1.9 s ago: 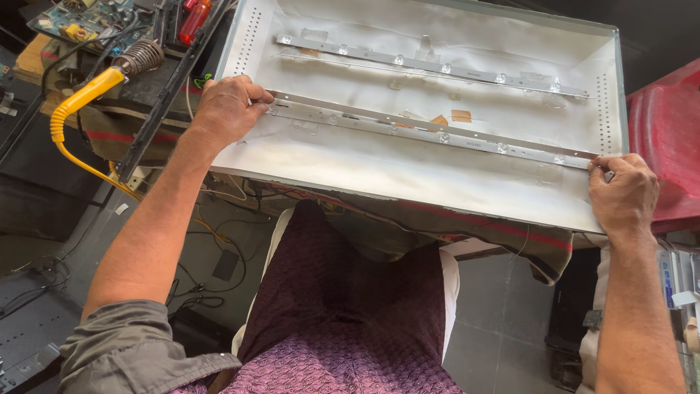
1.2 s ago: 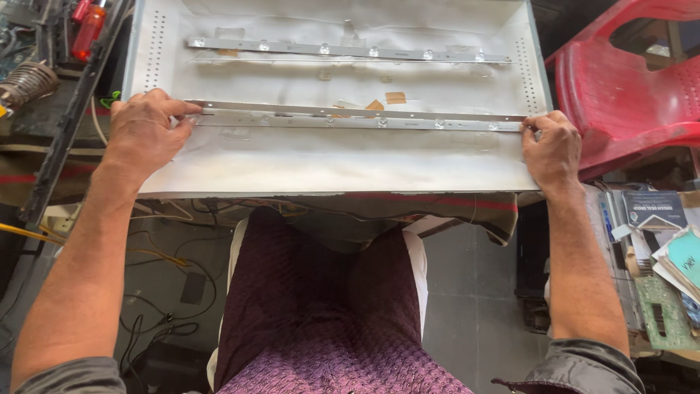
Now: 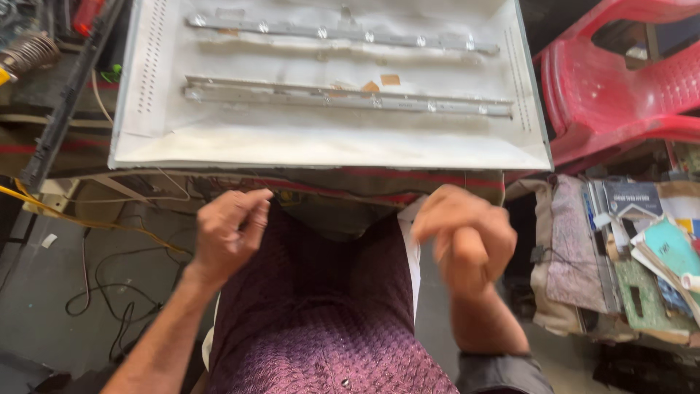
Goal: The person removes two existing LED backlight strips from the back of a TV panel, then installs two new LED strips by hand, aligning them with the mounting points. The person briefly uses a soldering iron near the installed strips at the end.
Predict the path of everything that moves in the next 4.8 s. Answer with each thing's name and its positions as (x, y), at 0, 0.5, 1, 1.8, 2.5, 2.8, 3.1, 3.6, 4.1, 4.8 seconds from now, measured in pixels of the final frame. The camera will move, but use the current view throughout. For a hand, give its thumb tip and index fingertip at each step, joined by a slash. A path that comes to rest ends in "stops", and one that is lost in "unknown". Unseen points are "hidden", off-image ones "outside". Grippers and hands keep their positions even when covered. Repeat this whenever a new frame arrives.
yellow soldering iron: (5, 73) (5, 73) (5, 73) (5, 73) outside outside (89, 209) (348, 68) (423, 88) (450, 122)
left hand: (264, 200)/(266, 194) (291, 242)/(294, 234) (316, 129)/(299, 84) (170, 65)/(128, 31) outside outside (93, 255)/(35, 220) outside outside outside

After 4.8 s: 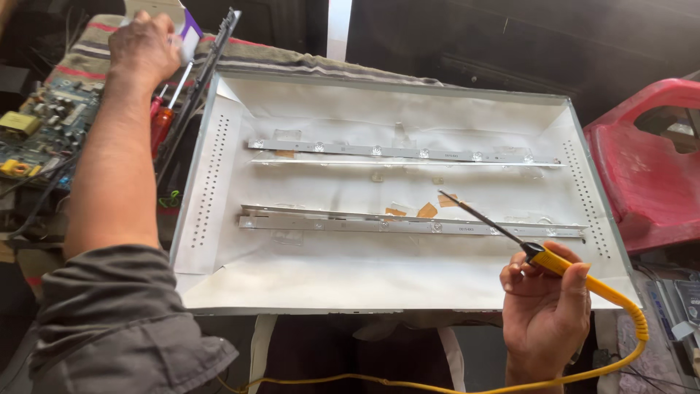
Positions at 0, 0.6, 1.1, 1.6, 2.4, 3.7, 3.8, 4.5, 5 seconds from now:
yellow soldering iron: (541, 257) (521, 278) (518, 278) (531, 279) (598, 336) (602, 338) (602, 338) (602, 345) (599, 354)
small solder wire spool: hidden (390, 214) (460, 282) (440, 269) (493, 289) (488, 298) (486, 299) (476, 303) (466, 301)
left hand: (178, 40)/(174, 25) (385, 199)/(374, 193) (483, 279)/(482, 261) (477, 280)/(467, 279) (535, 301)/(536, 300) (523, 303)/(525, 299) (521, 302)/(524, 299) (505, 300)/(507, 298) (493, 296)/(494, 294)
right hand: (590, 272)/(548, 256) (506, 305)/(506, 282) (486, 293)/(495, 293) (510, 297)/(514, 288) (642, 344)/(608, 331) (647, 346)/(608, 333) (647, 347)/(607, 333) (652, 357)/(608, 343) (660, 374)/(608, 352)

